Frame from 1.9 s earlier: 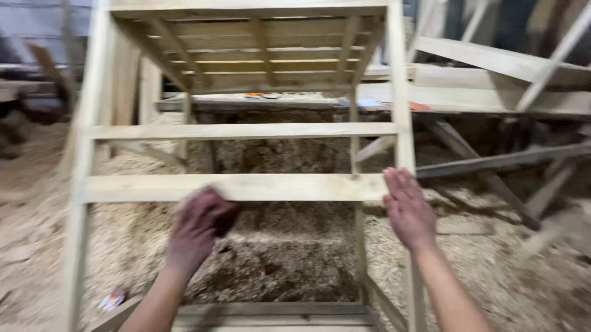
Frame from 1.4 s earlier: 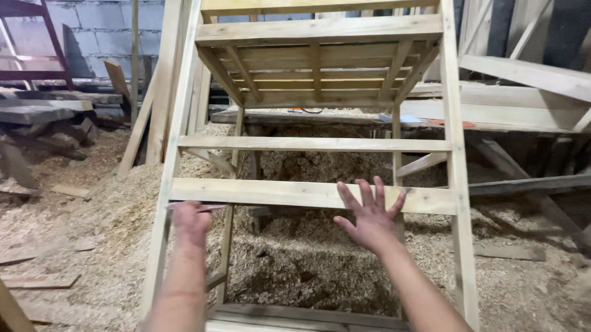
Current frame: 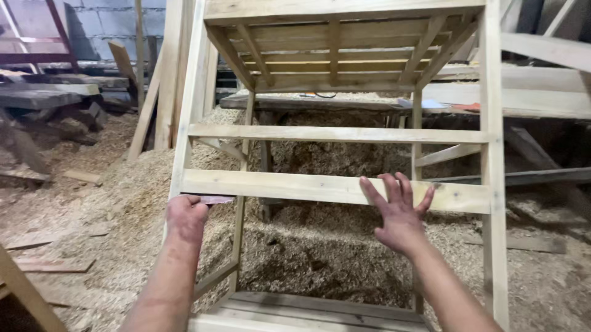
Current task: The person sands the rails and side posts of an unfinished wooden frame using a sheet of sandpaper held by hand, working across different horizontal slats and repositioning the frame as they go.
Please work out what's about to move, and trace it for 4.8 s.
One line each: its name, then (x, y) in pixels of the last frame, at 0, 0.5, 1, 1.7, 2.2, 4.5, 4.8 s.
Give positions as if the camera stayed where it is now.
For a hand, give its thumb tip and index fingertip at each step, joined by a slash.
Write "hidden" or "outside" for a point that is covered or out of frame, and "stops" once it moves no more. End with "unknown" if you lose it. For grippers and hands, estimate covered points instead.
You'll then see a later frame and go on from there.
pink sandpaper sheet: (205, 199) (236, 203) (265, 205) (425, 220) (405, 220) (242, 200) (254, 202)
left hand: (218, 197)/(226, 179) (236, 192)/(241, 181) (298, 202)/(301, 186) (396, 210)/(400, 207) (393, 216)/(381, 199) (264, 205)/(272, 190) (248, 194)/(241, 176)
right hand: (381, 233)/(363, 177) (384, 231)/(362, 175) (452, 238)/(425, 189) (469, 237)/(469, 188) (458, 233)/(474, 186) (375, 220)/(379, 183) (383, 208)/(374, 181)

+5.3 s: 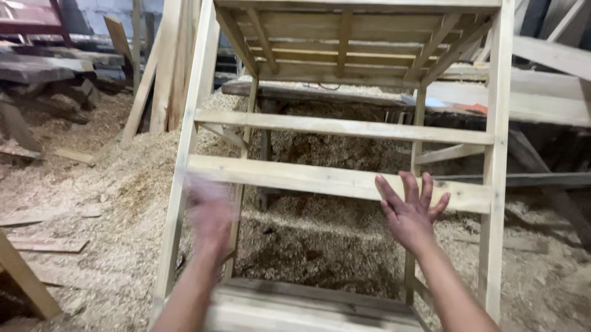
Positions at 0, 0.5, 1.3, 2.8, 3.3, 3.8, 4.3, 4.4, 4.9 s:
pink sandpaper sheet: (209, 192) (311, 173) (215, 174) (186, 159) (192, 177) (193, 174) (189, 210) (182, 200) (333, 178)
left hand: (222, 192)/(218, 182) (322, 179)/(317, 165) (234, 169)/(217, 156) (197, 175)/(189, 155) (204, 182)/(206, 165) (200, 180)/(203, 162) (196, 222)/(198, 193) (187, 210)/(180, 185) (332, 179)/(339, 172)
right hand: (384, 203)/(377, 179) (387, 205)/(387, 179) (360, 199)/(378, 169) (265, 191)/(287, 165) (268, 193)/(288, 166) (264, 191)/(286, 168) (336, 208)/(332, 165) (357, 209)/(358, 166) (372, 208)/(380, 170)

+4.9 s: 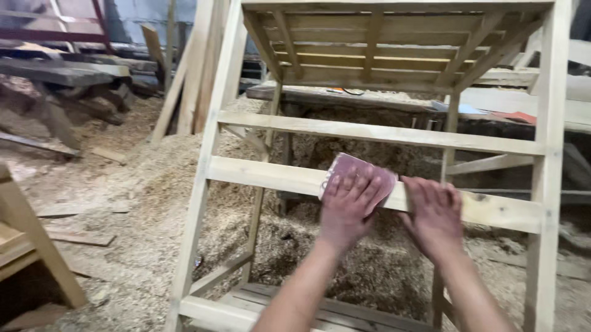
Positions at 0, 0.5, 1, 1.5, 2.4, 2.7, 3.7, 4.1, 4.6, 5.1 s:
pink sandpaper sheet: (357, 184) (353, 185) (367, 185) (381, 188) (387, 197) (500, 195) (504, 204) (517, 205) (458, 213) (479, 199)
left hand: (356, 185)/(365, 178) (355, 184)/(359, 170) (375, 195)/(386, 173) (397, 194)/(410, 172) (397, 225)/(428, 208) (475, 225)/(522, 214) (498, 232)/(537, 221) (511, 233)/(553, 223) (439, 234)/(494, 231) (484, 228)/(521, 213)
right hand: (399, 218)/(409, 178) (426, 223)/(442, 185) (428, 224)/(437, 185) (467, 229)/(484, 187) (513, 253)/(550, 208) (516, 251)/(546, 208) (494, 255)/(518, 226) (490, 262)/(511, 225) (499, 265)/(528, 218) (501, 264)/(532, 215)

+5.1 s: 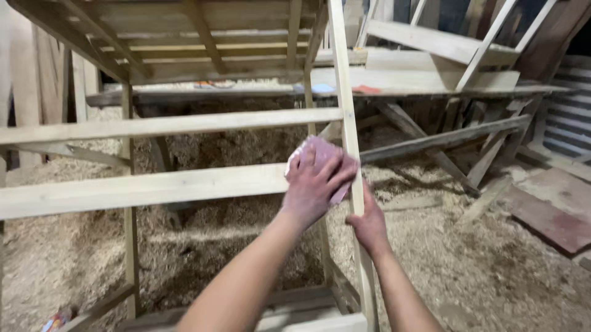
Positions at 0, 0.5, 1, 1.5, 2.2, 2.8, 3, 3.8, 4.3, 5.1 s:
pink sandpaper sheet: (320, 169) (318, 160) (351, 206) (358, 206) (352, 289) (324, 161) (325, 168) (325, 197) (209, 121) (256, 126)
left hand: (330, 193)/(350, 173) (338, 182)/(346, 159) (369, 229)/(377, 204) (371, 228)/(377, 202) (337, 283)/(371, 252) (350, 156)/(334, 135) (354, 168)/(343, 138) (349, 204)/(347, 174) (243, 120)/(244, 92) (267, 134)/(277, 111)
right hand: (349, 219)/(363, 172) (344, 211)/(361, 182) (407, 239)/(361, 235) (414, 247)/(363, 243) (399, 228)/(368, 232) (365, 164)/(355, 150) (358, 171)/(350, 160) (383, 168)/(348, 157) (340, 139)/(340, 139) (321, 142)/(338, 106)

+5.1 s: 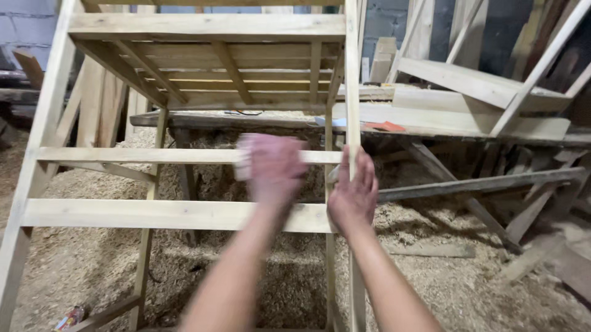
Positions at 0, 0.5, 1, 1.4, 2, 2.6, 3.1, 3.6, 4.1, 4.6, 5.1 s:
pink sandpaper sheet: (271, 159) (163, 167) (176, 162) (317, 159) (329, 160) (295, 159) (209, 161) (119, 163) (118, 165) (127, 169) (152, 162)
left hand: (281, 167)/(293, 146) (196, 161)/(202, 140) (222, 166)/(217, 148) (352, 159)/(336, 158) (368, 160)/(347, 167) (327, 167)/(312, 164) (244, 173)/(231, 159) (163, 167)/(149, 167) (160, 162)/(153, 167) (157, 169)/(153, 164) (187, 174)/(175, 163)
right hand: (333, 181)/(353, 146) (346, 186)/(337, 146) (353, 188)/(367, 146) (357, 186)/(376, 148) (368, 192)/(378, 160) (368, 185)/(378, 165) (374, 188)/(390, 160) (279, 189)/(295, 154) (268, 189)/(280, 149) (280, 187)/(286, 154) (297, 188)/(295, 155)

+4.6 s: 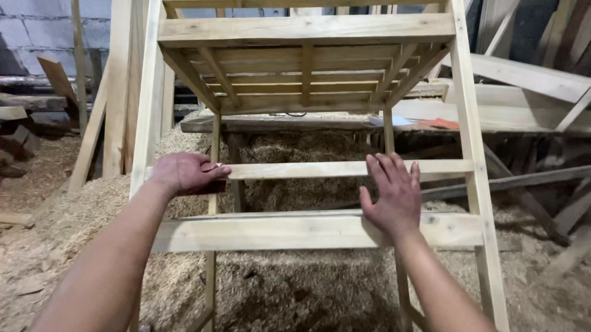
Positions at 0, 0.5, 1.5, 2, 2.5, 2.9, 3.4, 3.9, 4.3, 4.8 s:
pink sandpaper sheet: (201, 177) (236, 170) (307, 168) (311, 167) (268, 169) (231, 166) (241, 164) (266, 162) (317, 162) (286, 164)
left hand: (235, 177)/(221, 171) (277, 181)/(253, 170) (343, 186)/(318, 166) (348, 186)/(323, 175) (298, 187)/(273, 174) (244, 174)/(248, 162) (267, 170)/(266, 162) (281, 167)/(286, 152) (334, 168)/(338, 154) (300, 170)/(306, 161)
right hand: (364, 190)/(371, 157) (383, 191)/(381, 158) (421, 204)/(445, 161) (418, 204)/(441, 162) (418, 201)/(443, 160) (419, 203)/(441, 161) (418, 201)/(440, 160) (420, 203)/(441, 162) (424, 205)/(461, 171) (424, 202)/(454, 168)

